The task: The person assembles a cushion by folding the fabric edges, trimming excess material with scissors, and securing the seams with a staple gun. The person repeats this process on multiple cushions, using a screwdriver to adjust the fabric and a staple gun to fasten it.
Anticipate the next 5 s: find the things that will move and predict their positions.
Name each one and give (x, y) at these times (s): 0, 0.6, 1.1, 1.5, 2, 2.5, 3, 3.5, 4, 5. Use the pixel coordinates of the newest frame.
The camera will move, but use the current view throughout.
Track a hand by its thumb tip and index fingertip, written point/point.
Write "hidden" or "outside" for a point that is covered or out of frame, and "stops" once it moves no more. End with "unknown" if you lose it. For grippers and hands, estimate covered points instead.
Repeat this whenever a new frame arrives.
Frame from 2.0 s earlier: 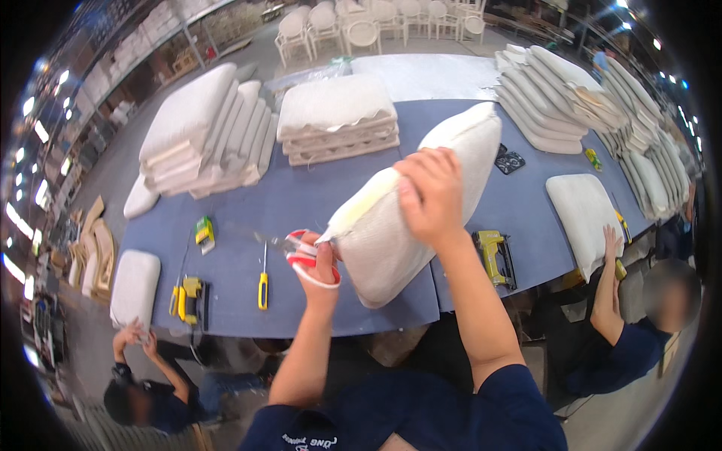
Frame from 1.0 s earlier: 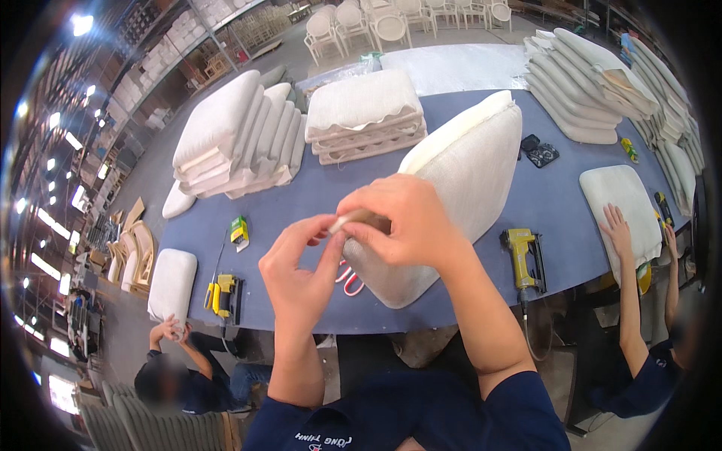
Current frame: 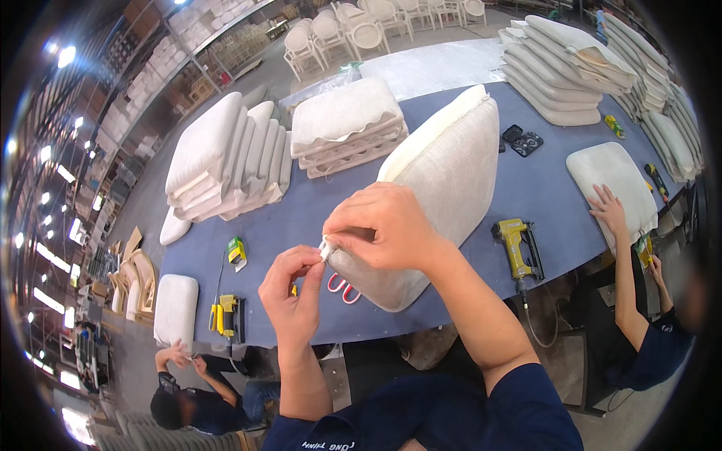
light gray fabric cushion: (423, 201) (427, 202) (423, 197) (438, 198) (473, 202) (462, 199) (434, 193) (454, 202) (423, 221) (433, 289)
small white foam scrap: hidden (326, 252) (320, 325) hidden hidden hidden hidden hidden hidden hidden
left hand: (321, 266)/(313, 254) (328, 258)/(321, 252) (325, 330)/(318, 322) (343, 371)/(337, 375) (355, 385)/(356, 393) (343, 372)/(347, 383) (344, 374)/(344, 381) (398, 317)/(383, 280) (379, 327)/(359, 287) (387, 324)/(398, 304)
right hand: (337, 241)/(336, 233) (340, 246)/(342, 236) (338, 235)/(339, 228) (354, 254)/(357, 245) (391, 276)/(389, 269) (383, 266)/(385, 263) (333, 230)/(337, 229) (370, 262)/(373, 258) (423, 237)/(457, 185) (558, 189)/(518, 148)

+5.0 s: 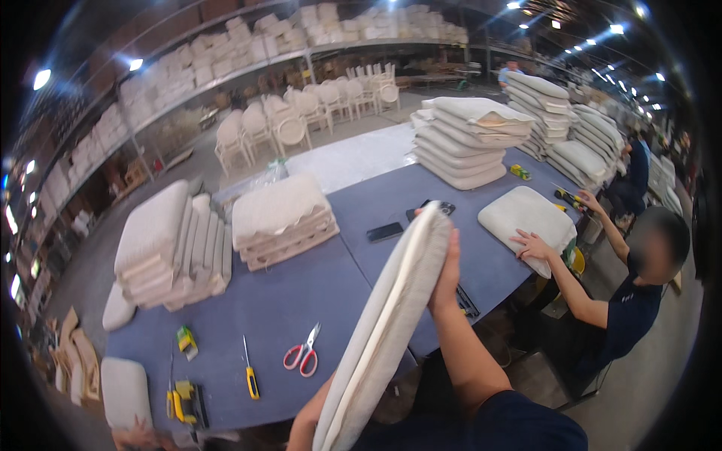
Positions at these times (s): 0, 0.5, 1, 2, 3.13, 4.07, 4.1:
light gray fabric cushion: (381, 333) (334, 324) (282, 334) (271, 350) (335, 333) (329, 302) (333, 304)
left hand: (348, 375)/(352, 361) (292, 372)/(289, 343) (269, 353)/(222, 322) (244, 439)/(206, 406) (298, 392)/(287, 384) (299, 394)/(282, 379) (298, 398)/(281, 383)
right hand: (459, 230)/(424, 211) (373, 243)/(361, 211) (336, 383)/(334, 346) (356, 378)/(349, 377) (414, 329)/(420, 315) (366, 301)/(390, 255) (368, 304)/(390, 259)

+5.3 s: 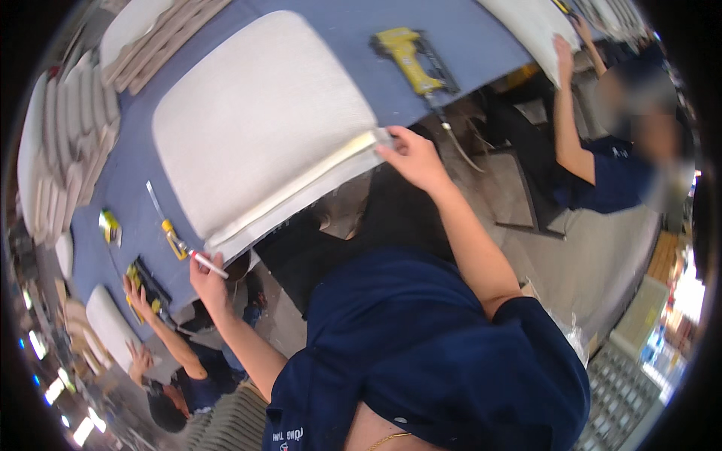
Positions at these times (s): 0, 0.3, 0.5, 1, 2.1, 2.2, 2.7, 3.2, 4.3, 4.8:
red and white scissors: (197, 257) (193, 257) (211, 271) (385, 228) (405, 189) (407, 190) (410, 190) (408, 190) (403, 179) (400, 182)
left hand: (218, 252)/(208, 254) (220, 250)/(209, 253) (222, 253)/(221, 259) (389, 244)/(375, 236) (425, 201)/(424, 197) (426, 200)/(426, 197) (431, 202)/(428, 197) (426, 198)/(428, 201) (420, 188)/(420, 193) (413, 198)/(408, 198)
right hand: (381, 150)/(388, 133) (394, 146)/(397, 152) (390, 150)/(396, 146) (381, 129)/(382, 123) (397, 154)/(399, 154) (398, 152)/(400, 153) (402, 156)/(404, 160) (401, 159)/(402, 164) (401, 158)/(404, 164) (407, 176)/(409, 182)

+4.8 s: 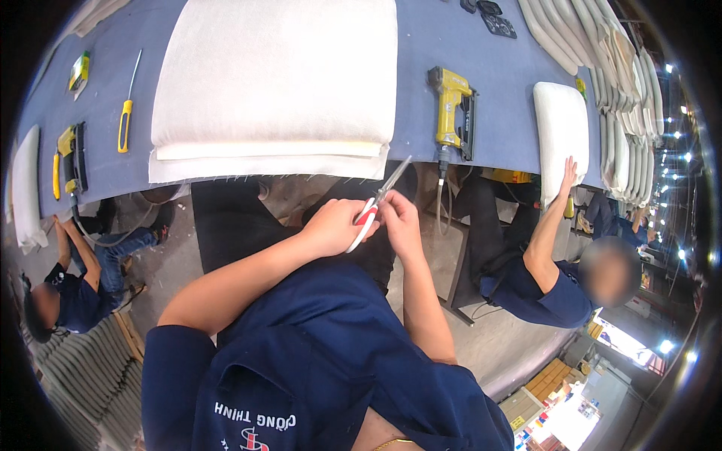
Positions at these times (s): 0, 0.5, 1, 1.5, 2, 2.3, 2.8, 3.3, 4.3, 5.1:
red and white scissors: (375, 205) (282, 213) (140, 172) (147, 155) (176, 231) (181, 226) (177, 223) (174, 216) (173, 212) (173, 209)
left hand: (376, 226)/(369, 223) (281, 234)/(273, 227) (144, 175)/(141, 181) (155, 155)/(156, 164) (185, 252)/(179, 244) (187, 244)/(181, 236) (182, 241)/(176, 233) (181, 235)/(171, 233) (175, 229)/(171, 226) (172, 223)/(173, 224)
right hand: (379, 203)/(376, 208) (281, 246)/(278, 238) (193, 263)/(198, 254) (172, 181)/(168, 188) (167, 175)/(172, 186) (168, 181)/(169, 188) stops

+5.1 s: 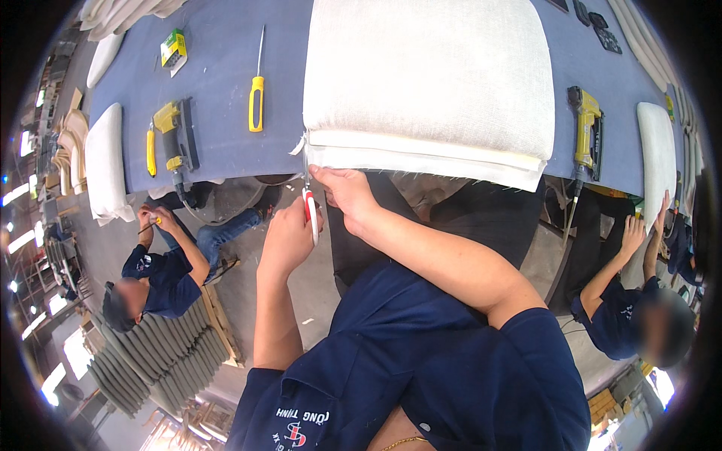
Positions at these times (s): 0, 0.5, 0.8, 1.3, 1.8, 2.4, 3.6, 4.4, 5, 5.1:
light gray fabric cushion: (429, 87) (427, 85) (425, 75) (425, 75) (425, 75) (435, 61) (537, 58) (602, 207) (578, 185) (597, 122)
red and white scissors: (309, 196) (275, 167) (238, 75) stops
left hand: (315, 212)/(312, 213) (291, 181)/(280, 184) (242, 119)/(227, 112) (310, 167)/(305, 166) (297, 210)/(291, 215) (308, 106)/(307, 103) (346, 373)/(279, 244) (385, 160)/(400, 158) (334, 78)/(397, 105) (202, 81)/(323, 56)
right hand: (312, 168)/(308, 179) (311, 168)/(311, 180) (319, 186)/(314, 192) (441, 182)/(445, 179) (431, 188)/(432, 184) (492, 211)/(493, 204) (496, 194)/(491, 187) unknown

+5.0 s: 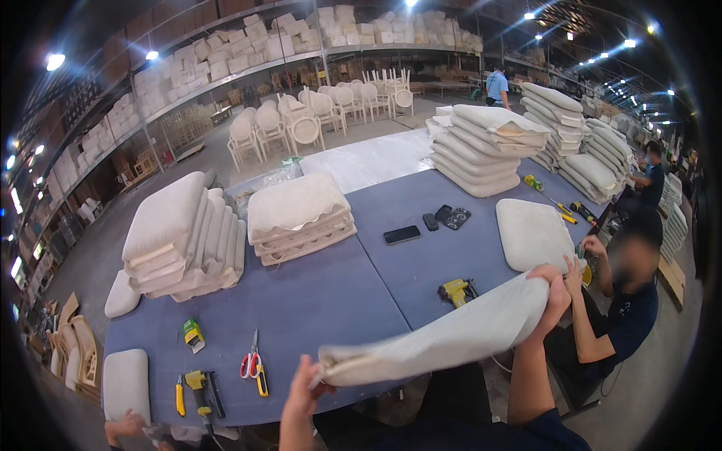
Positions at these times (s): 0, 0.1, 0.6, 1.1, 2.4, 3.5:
light gray fabric cushion: (440, 341) (420, 309) (333, 309) (350, 296) (340, 327) (340, 329)
left hand: (301, 357)/(335, 363) (254, 356)/(294, 348) (222, 366)/(227, 344) (224, 324)/(223, 307) (460, 278)/(463, 268) (465, 272)/(468, 264)
right hand: (556, 280)/(531, 279) (561, 272)/(541, 260) (436, 277)/(447, 251) (443, 280)/(454, 255) (464, 267)/(463, 271) (471, 270)/(471, 270)

